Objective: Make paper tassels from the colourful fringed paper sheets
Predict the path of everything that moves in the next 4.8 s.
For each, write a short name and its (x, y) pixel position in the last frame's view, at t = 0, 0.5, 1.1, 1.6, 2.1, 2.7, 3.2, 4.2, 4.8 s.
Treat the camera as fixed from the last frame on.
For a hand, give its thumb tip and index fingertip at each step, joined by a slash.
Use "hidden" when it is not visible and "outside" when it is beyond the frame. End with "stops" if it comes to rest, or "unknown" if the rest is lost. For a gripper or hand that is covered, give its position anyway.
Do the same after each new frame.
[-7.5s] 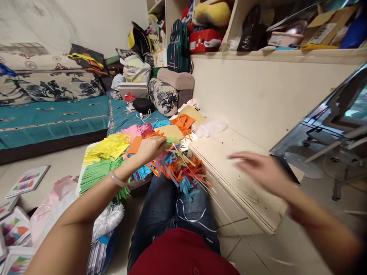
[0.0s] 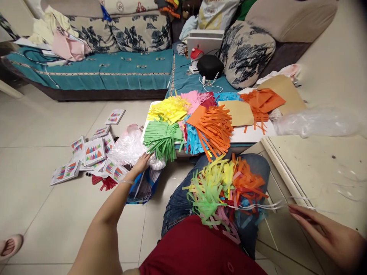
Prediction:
white cardboard packaging envelope: hidden hidden (126, 186) (195, 166) (205, 162) (218, 159) (246, 166) (239, 159) (229, 187)
left hand: (148, 157)/(146, 152) (144, 177)/(143, 176) (140, 166)/(138, 162) (167, 191)/(168, 198) (184, 151)/(180, 160) (197, 167)/(186, 142) (216, 174)/(207, 142) (203, 170)/(194, 141) (210, 173)/(206, 173)

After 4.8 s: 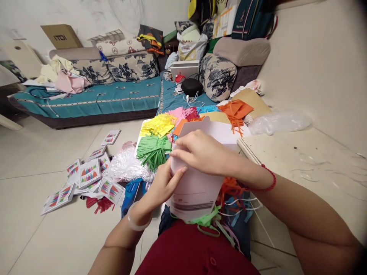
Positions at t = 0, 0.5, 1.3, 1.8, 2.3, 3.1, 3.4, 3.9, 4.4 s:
white cardboard packaging envelope: (198, 174) (191, 173) (200, 150) (206, 172) (205, 176) (205, 179) (204, 177) (204, 179) (211, 181)
left hand: (185, 167)/(183, 168) (159, 154)/(167, 159) (179, 167)/(181, 167) (179, 151)/(174, 153) (175, 154)/(173, 154) (176, 159)/(173, 161) (178, 159)/(173, 161) (177, 160)/(172, 161) (184, 160)/(183, 163)
right hand: (173, 150)/(180, 159) (214, 136)/(194, 141) (218, 178)/(209, 179) (238, 158)/(244, 154) (239, 164)/(239, 166) (239, 166)/(239, 167) (237, 166)/(237, 162) (235, 166)/(237, 161) (241, 164)/(239, 170)

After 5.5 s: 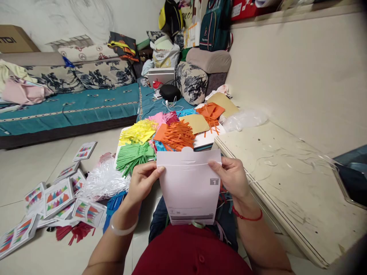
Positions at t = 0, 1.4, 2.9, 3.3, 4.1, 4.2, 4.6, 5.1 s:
white cardboard packaging envelope: (189, 187) (192, 194) (180, 199) (181, 196) (185, 195) (185, 195) (185, 196) (187, 198)
left hand: (163, 167)/(161, 177) (165, 172)/(175, 179) (170, 178)/(177, 184) (150, 163)/(157, 152) (177, 165)/(176, 169) (179, 165)/(178, 167) (182, 173)/(180, 169) (183, 170)/(180, 173)
right hand: (206, 161)/(203, 166) (210, 177)/(200, 178) (191, 175)/(181, 169) (192, 167)/(183, 163) (189, 172)/(180, 160) (187, 175)/(180, 164) (193, 173)/(185, 167) (193, 178)/(191, 177)

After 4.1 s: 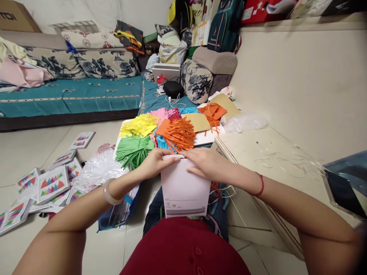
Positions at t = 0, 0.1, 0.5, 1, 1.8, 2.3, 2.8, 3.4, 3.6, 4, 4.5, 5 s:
white cardboard packaging envelope: (185, 187) (185, 188) (186, 188) (188, 190) (188, 189) (187, 183) (184, 178) (186, 186) (186, 191) (183, 188) (187, 189) (188, 190)
tan sticker backing sheet: (197, 122) (197, 122) (197, 122) (197, 122) (197, 122) (197, 122) (199, 126) (202, 134) (198, 140) (194, 138) (208, 151) (195, 163)
left hand: (180, 158)/(178, 162) (182, 158)/(180, 161) (184, 165)/(182, 163) (186, 163)/(182, 166) (182, 166)/(181, 168) (186, 157)/(178, 166) (179, 157)/(171, 166) (180, 166)/(182, 170) (179, 173)/(183, 176) (176, 166)/(176, 172) (181, 172)/(177, 180) (182, 175)/(184, 181)
right hand: (190, 166)/(182, 154) (188, 168)/(182, 158) (194, 167)/(187, 162) (194, 172)/(192, 171) (187, 169)/(201, 174) (216, 120)/(217, 126) unknown

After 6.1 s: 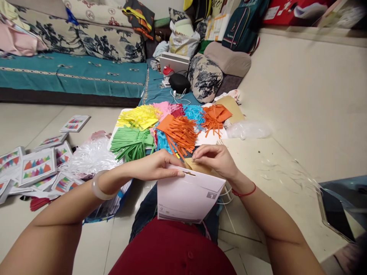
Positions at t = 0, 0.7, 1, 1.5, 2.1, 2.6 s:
white cardboard packaging envelope: hidden (182, 189) (182, 189) (181, 189) (182, 184) (169, 123)
right hand: (196, 160)/(199, 159) (192, 172)/(191, 172) (189, 167)/(186, 167) (182, 166)/(191, 153) (182, 156)/(205, 135) (215, 151)/(231, 132)

